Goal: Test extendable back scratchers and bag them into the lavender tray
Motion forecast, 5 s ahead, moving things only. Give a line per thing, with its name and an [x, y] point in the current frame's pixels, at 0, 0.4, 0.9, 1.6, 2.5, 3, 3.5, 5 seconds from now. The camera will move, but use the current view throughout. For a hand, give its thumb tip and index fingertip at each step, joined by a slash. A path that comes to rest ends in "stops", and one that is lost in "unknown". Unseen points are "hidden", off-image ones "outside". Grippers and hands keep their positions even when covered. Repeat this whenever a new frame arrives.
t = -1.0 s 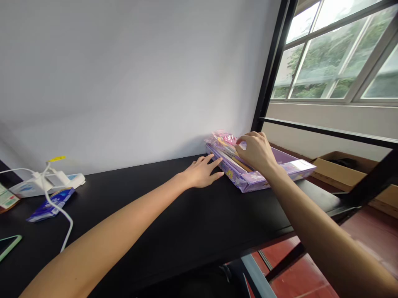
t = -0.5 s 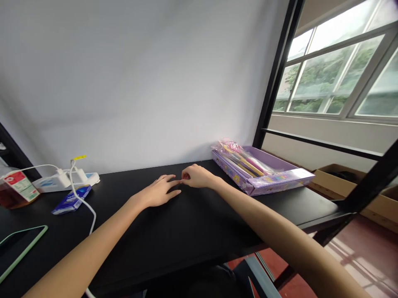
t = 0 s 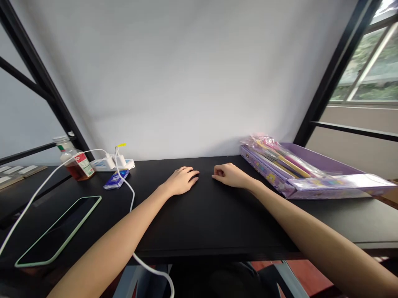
pink back scratcher: [284, 161] [284, 161] [284, 161] [284, 161] [284, 161] [284, 161] [284, 161] [221, 155]
clear plastic sleeve with pink header: [281, 159] [281, 159] [281, 159] [281, 159] [281, 159] [281, 159] [281, 159] [219, 153]
left hand: [198, 178]/[199, 173] [197, 178]/[198, 173] [197, 178]/[198, 173] [197, 178]/[198, 173] [197, 179]/[198, 173] [197, 178]/[198, 172] [203, 175]/[203, 175] [225, 152]/[228, 157]
right hand: [214, 177]/[218, 179] [214, 178]/[218, 178] [214, 178]/[216, 179] [214, 179]/[215, 179] [214, 179]/[215, 179] [214, 179]/[216, 179] [224, 156]/[234, 164] [228, 158]/[225, 160]

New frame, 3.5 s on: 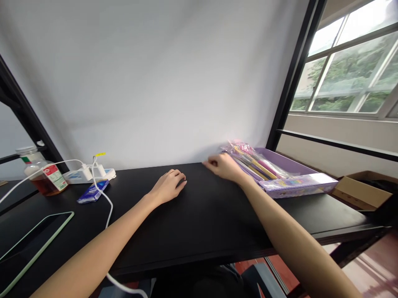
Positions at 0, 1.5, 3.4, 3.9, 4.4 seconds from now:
pink back scratcher: [255, 164] [201, 162] [185, 178] stops
clear plastic sleeve with pink header: [252, 162] [198, 160] [181, 175] stops
left hand: [186, 181]/[186, 181] [205, 158]/[208, 163] [177, 168]/[179, 169] stops
right hand: [205, 162]/[214, 170] [208, 164]/[206, 166] unknown

